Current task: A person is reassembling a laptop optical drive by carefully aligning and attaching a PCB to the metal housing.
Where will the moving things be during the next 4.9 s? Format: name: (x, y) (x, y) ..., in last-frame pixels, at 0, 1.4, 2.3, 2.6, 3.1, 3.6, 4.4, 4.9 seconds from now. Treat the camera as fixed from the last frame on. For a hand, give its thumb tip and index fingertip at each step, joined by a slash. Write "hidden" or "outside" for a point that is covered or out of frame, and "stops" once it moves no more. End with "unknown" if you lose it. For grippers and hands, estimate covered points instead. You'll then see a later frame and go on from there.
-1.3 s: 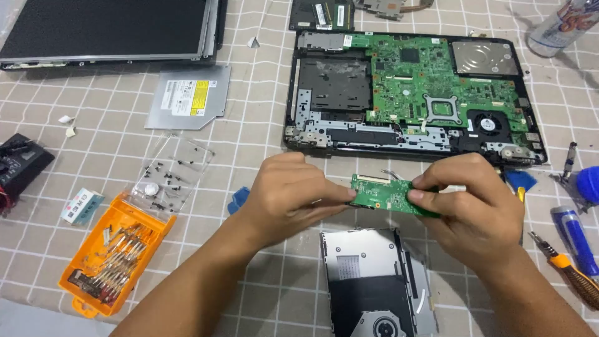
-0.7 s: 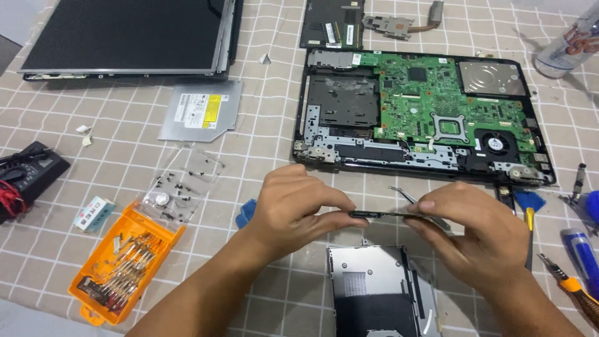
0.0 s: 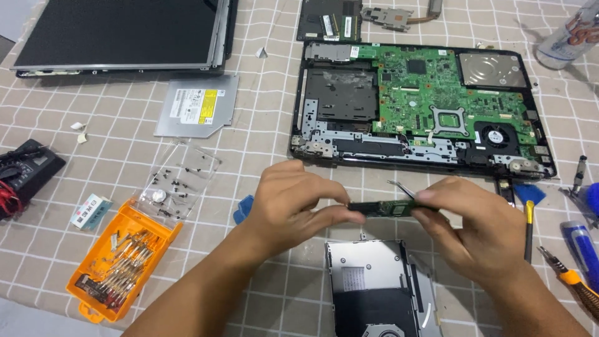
small green circuit board: (388, 208) (394, 208) (379, 230) (379, 220) (377, 227) (377, 221) (380, 223) (377, 217)
left hand: (361, 222)/(343, 204) (347, 189)/(333, 204) (308, 193)/(296, 189) (355, 259)/(367, 196) (355, 247)/(351, 217) (351, 238)/(356, 206) (354, 223)/(357, 218) (362, 224)/(361, 218)
right hand: (416, 213)/(419, 198) (409, 208)/(400, 191) (398, 229)/(392, 222) (396, 242)/(402, 235) (387, 246)/(386, 222) (403, 249)/(395, 224) (391, 221)/(386, 205) (383, 223)/(379, 212)

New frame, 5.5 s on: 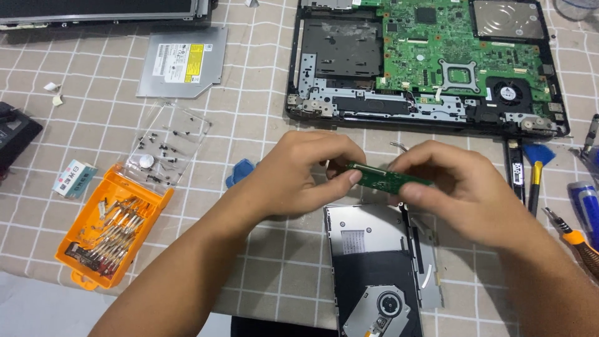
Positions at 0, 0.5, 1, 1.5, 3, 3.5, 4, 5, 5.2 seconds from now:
small green circuit board: (388, 181) (389, 194) (394, 195) (393, 217) (388, 264) (390, 275) (384, 276) (379, 271) (377, 269)
open silver and black optical drive: (376, 267) (376, 267) (376, 267) (373, 272) (388, 300) (394, 296) stops
left hand: (359, 174)/(362, 170) (365, 203)/(378, 159) (339, 271)/(349, 252) (351, 254)/(354, 240) (349, 292)/(360, 246) (348, 291)/(354, 247) stops
right hand: (403, 189)/(393, 172) (406, 191)/(408, 193) (406, 179)/(398, 186) (406, 208)/(423, 221) (403, 276)/(401, 257) (409, 287)/(416, 278) (401, 276)/(407, 276) (401, 280)/(399, 281) (399, 276)/(399, 274)

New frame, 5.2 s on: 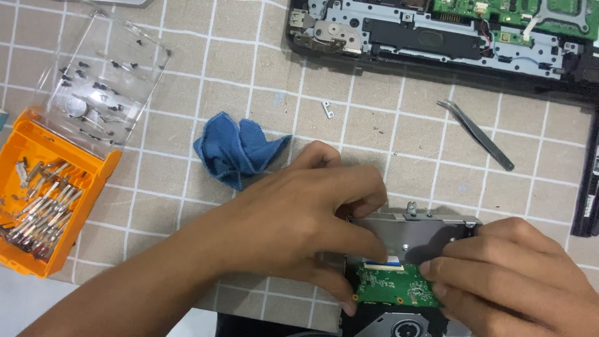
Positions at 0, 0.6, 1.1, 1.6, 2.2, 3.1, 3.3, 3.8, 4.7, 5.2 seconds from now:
small green circuit board: (402, 285) (405, 279) (405, 285) (455, 314) (431, 301) (418, 289) (418, 289) (418, 291) (414, 278) (448, 320)
open silver and black optical drive: (402, 295) (406, 294) (407, 295) (415, 297) (427, 304) (415, 304) (414, 303) (415, 302) (420, 306) outside
left hand: (355, 311)/(375, 258) (356, 312)/(369, 256) (355, 313)/(372, 257) (365, 316)/(370, 256) (372, 321)/(376, 260) (362, 331)/(391, 271) (362, 329)/(388, 269) (365, 327)/(389, 269) (369, 324)/(391, 266) outside
right hand: (435, 303)/(433, 296) (448, 285)/(435, 281) (440, 299)/(439, 279) (497, 323)/(539, 316) (486, 309)/(479, 301) (455, 277)/(472, 294) (457, 278)/(474, 297) (468, 297)/(467, 295) (442, 295)/(449, 270) (481, 328)/(510, 329)

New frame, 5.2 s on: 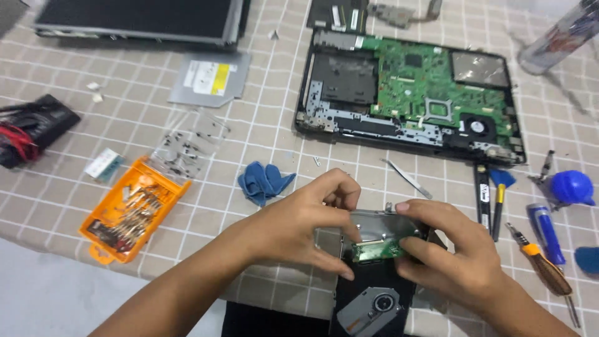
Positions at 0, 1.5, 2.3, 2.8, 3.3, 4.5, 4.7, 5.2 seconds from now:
small green circuit board: (382, 249) (400, 307) (387, 317) (389, 324) (381, 324) (384, 327) stops
open silver and black optical drive: (376, 273) (416, 286) (402, 295) (403, 302) (401, 304) (394, 300) stops
left hand: (351, 280)/(356, 244) (376, 311)/(383, 301) (368, 321)/(374, 307) (369, 331)/(371, 318) (367, 335)/(369, 315) (375, 330)/(353, 290) (374, 329)/(351, 288) (372, 328)/(349, 282)
right hand: (398, 251)/(410, 246) (421, 306)/(439, 302) (406, 334)/(408, 309) (401, 332)/(410, 312) (402, 333)/(403, 315) outside/(403, 313) stops

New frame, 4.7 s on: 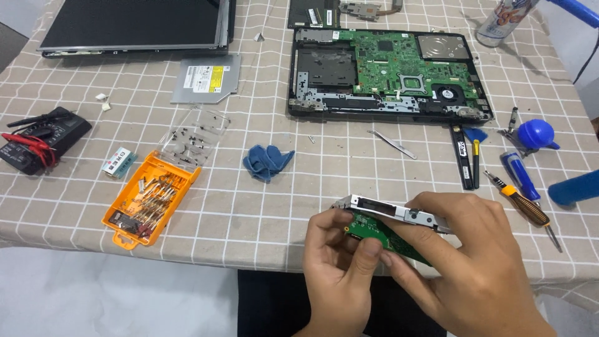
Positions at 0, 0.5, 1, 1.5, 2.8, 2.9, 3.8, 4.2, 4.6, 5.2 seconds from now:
small green circuit board: (386, 238) (387, 236) (386, 239) (384, 240) (380, 245) (379, 244) (380, 242) (379, 243) (379, 244) (384, 255)
open silver and black optical drive: (391, 214) (392, 212) (392, 215) (391, 217) (388, 220) (388, 220) (389, 219) (388, 220) (389, 220) (390, 232)
left hand: (376, 240)/(354, 219) (375, 239)/(351, 214) (374, 242)/(349, 216) (371, 243)/(349, 216) (370, 246)/(348, 220) (368, 246)/(348, 218) (369, 235)/(354, 209) (367, 234)/(356, 209) (369, 233)/(365, 215) (371, 229)/(362, 216)
right hand: (386, 251)/(395, 224) (387, 249)/(395, 223) (384, 252)/(396, 228) (386, 255)/(395, 229) (382, 253)/(391, 232) (382, 255)/(388, 230) (380, 253)/(393, 231) (380, 255)/(388, 232) (382, 256)/(391, 231) (420, 248)/(416, 252)

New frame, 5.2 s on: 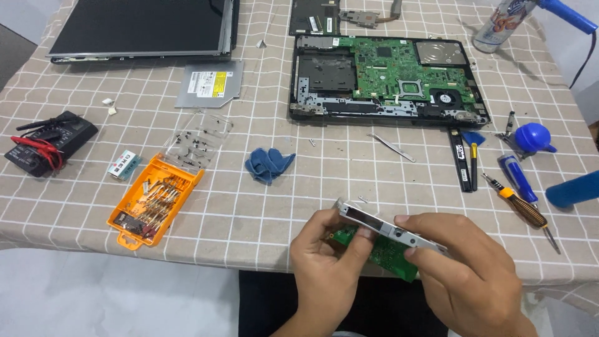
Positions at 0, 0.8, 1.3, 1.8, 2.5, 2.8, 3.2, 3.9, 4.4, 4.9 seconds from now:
small green circuit board: (382, 254) (385, 236) (404, 220) (403, 222) (357, 221) (362, 221) (361, 222) (375, 225) (431, 215) (465, 235)
open silver and black optical drive: (387, 231) (404, 220) (398, 229) (386, 237) (390, 233) (392, 231) (390, 233) (395, 233) stops
left hand: (369, 229)/(360, 216) (383, 208)/(341, 191) (412, 198)/(408, 170) (416, 199)/(409, 172) (362, 174)/(364, 167) (369, 174)/(368, 167) (370, 175)/(370, 168) (373, 207)/(375, 180) (422, 199)/(421, 184) (415, 215)/(420, 211)
right hand: (416, 246)/(411, 250) (449, 219)/(423, 219) (452, 230)/(461, 208) (429, 226)/(417, 198) (421, 208)/(407, 209) (411, 212)/(405, 208) (407, 210)/(406, 211) (417, 211)/(421, 207) (414, 259)/(431, 201) (464, 240)/(469, 239)

